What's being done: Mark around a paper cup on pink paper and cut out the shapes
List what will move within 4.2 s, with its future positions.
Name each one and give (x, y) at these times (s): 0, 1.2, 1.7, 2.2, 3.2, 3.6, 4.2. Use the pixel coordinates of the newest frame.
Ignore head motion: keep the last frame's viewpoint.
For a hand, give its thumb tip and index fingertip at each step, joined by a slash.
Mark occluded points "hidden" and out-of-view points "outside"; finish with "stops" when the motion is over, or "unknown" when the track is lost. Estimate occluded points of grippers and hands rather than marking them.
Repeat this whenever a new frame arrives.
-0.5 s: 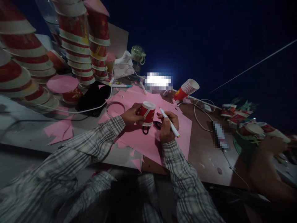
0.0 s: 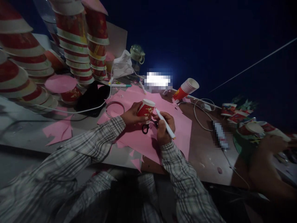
white marker with orange end: (165, 123) (161, 125) (161, 125) (159, 126) (163, 123) stops
left hand: (149, 118)/(149, 105) (145, 119)/(147, 106) (146, 116)/(145, 104) (146, 116)/(146, 105) (145, 116)/(145, 104) (143, 116)/(144, 104) (141, 116)/(144, 103)
right hand: (160, 120)/(159, 113) (155, 122)/(153, 116) (154, 121)/(152, 117) (152, 121)/(150, 116) (158, 118)/(155, 116) (158, 117)/(156, 115) (158, 118)/(155, 119)

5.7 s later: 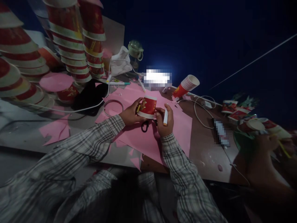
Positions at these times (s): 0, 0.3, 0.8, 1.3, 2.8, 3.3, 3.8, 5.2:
white marker with orange end: (166, 116) (165, 122) (160, 122) (159, 123) (165, 122) (165, 124) hidden (161, 124)
right hand: (158, 113)/(164, 104) (163, 119)/(160, 111) (155, 120)/(153, 113) (154, 120)/(152, 114) (159, 119)/(155, 117) (161, 119)/(157, 117) unknown

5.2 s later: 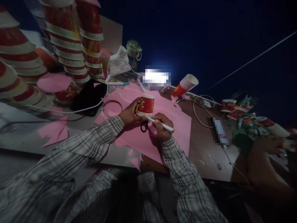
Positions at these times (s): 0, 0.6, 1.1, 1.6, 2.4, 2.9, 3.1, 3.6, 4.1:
red paper cup with gold pattern: (146, 106) (149, 110) (150, 111) (149, 111) (148, 111) stops
white marker with orange end: (160, 124) (165, 114) (164, 113) (165, 114) (162, 114) (174, 117) (174, 119) (168, 119) (170, 119)
left hand: (147, 120)/(144, 97) (147, 123)/(149, 101) unknown
right hand: (156, 119)/(152, 117) (158, 112)/(163, 102) (153, 115)/(163, 102) (153, 115)/(164, 102) (151, 115)/(159, 103) (168, 113)/(167, 107) (166, 117)/(162, 115) (159, 116)/(155, 118) (161, 115)/(157, 117)

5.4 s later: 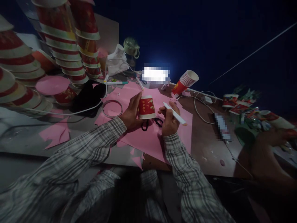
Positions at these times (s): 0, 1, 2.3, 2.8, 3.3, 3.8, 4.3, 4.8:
white marker with orange end: (175, 114) (159, 119) hidden (169, 121) (173, 118) stops
right hand: (169, 109)/(166, 103) (154, 114)/(153, 110) unknown

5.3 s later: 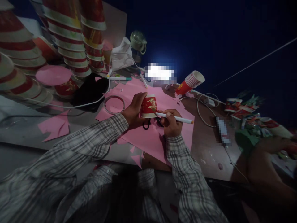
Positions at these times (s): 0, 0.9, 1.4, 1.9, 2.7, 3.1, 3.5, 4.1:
white marker with orange end: (174, 118) (167, 116) (164, 120) (176, 117) (169, 121) (167, 122) (173, 120) (173, 117)
left hand: (152, 120)/(148, 92) (152, 119)/(146, 90) (151, 124)/(148, 91) (152, 117)/(146, 91) (151, 115)/(147, 90) (151, 114)/(147, 90) (153, 115)/(147, 91) (151, 117)/(147, 92)
right hand: (168, 111)/(164, 113) (158, 114)/(161, 106) (160, 113)/(157, 110) (166, 115)/(164, 106) (157, 118)/(153, 115) (156, 119)/(151, 117) (162, 116)/(158, 112) (167, 113)/(160, 113)

